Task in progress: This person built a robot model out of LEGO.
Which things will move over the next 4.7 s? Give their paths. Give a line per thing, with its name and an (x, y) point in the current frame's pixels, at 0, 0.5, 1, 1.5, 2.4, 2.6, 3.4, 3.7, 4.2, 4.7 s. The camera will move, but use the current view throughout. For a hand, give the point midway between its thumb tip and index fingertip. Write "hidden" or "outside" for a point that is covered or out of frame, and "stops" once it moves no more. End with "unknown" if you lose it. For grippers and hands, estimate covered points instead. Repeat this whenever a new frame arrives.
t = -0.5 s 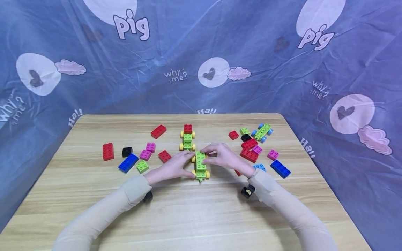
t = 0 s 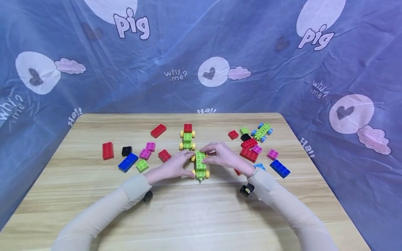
small square red brick: (234, 135) (234, 135) (234, 135) (234, 135) (233, 134) (233, 133) (222, 136) (214, 141) (205, 150) (201, 153)
right hand: (204, 157) (207, 154) (227, 132) (234, 133) (235, 135) (235, 134) (223, 136) (215, 142) (206, 152) (202, 155)

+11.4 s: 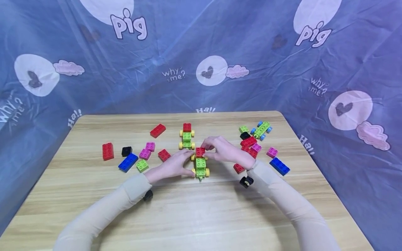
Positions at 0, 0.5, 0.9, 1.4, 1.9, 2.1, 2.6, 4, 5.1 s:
left hand: (198, 165) (199, 164) (198, 164) (198, 161) (202, 152) (202, 152) (202, 152) (203, 150) (206, 146)
right hand: (206, 154) (205, 154) (207, 153) (207, 154) (207, 153) (207, 153) (208, 153) (259, 166) (266, 172)

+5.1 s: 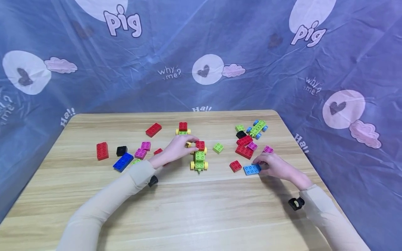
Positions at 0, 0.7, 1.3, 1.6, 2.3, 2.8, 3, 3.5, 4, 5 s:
small square red brick: (200, 146) (200, 142) (200, 140) (200, 138) (201, 131) (201, 128) stops
green brick car with yellow wheels: (199, 159) (199, 155) (199, 153) (199, 150) (199, 143) (200, 141) stops
light blue flat brick: (252, 169) (251, 179) (231, 187) (217, 187) (198, 179) (194, 175) (194, 174) (193, 173) (193, 172) (191, 170)
left hand: (202, 145) (202, 142) (202, 140) (202, 137) (203, 130) (203, 127) (203, 126) (201, 124) (185, 128) (166, 157)
right hand: (262, 171) (262, 180) (241, 189) (226, 189) (207, 181) (203, 177) (202, 175) (202, 175) (202, 173) (201, 171)

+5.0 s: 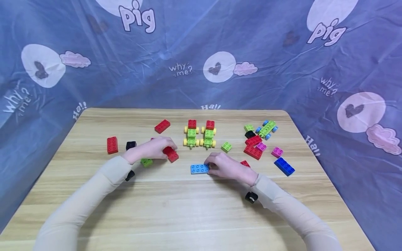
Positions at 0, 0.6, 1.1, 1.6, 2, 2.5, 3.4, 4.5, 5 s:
long red brick: (171, 153) (171, 153) (173, 153) (175, 154) (181, 158) (188, 162) (190, 164) stops
left hand: (176, 154) (176, 155) (178, 156) (180, 156) (187, 160) (194, 165) (197, 166) stops

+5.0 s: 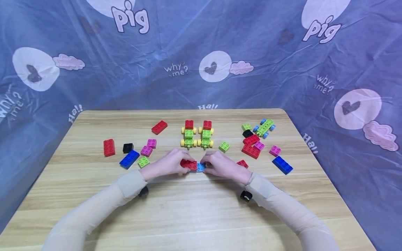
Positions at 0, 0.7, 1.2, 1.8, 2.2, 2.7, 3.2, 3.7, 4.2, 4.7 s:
left hand: (195, 167) (194, 167) (195, 168) (195, 168) (196, 168) (191, 167) (193, 167) (186, 168) stops
right hand: (205, 169) (206, 169) (206, 169) (206, 169) (206, 169) (205, 169) (206, 169) (206, 169) (208, 167) (228, 152)

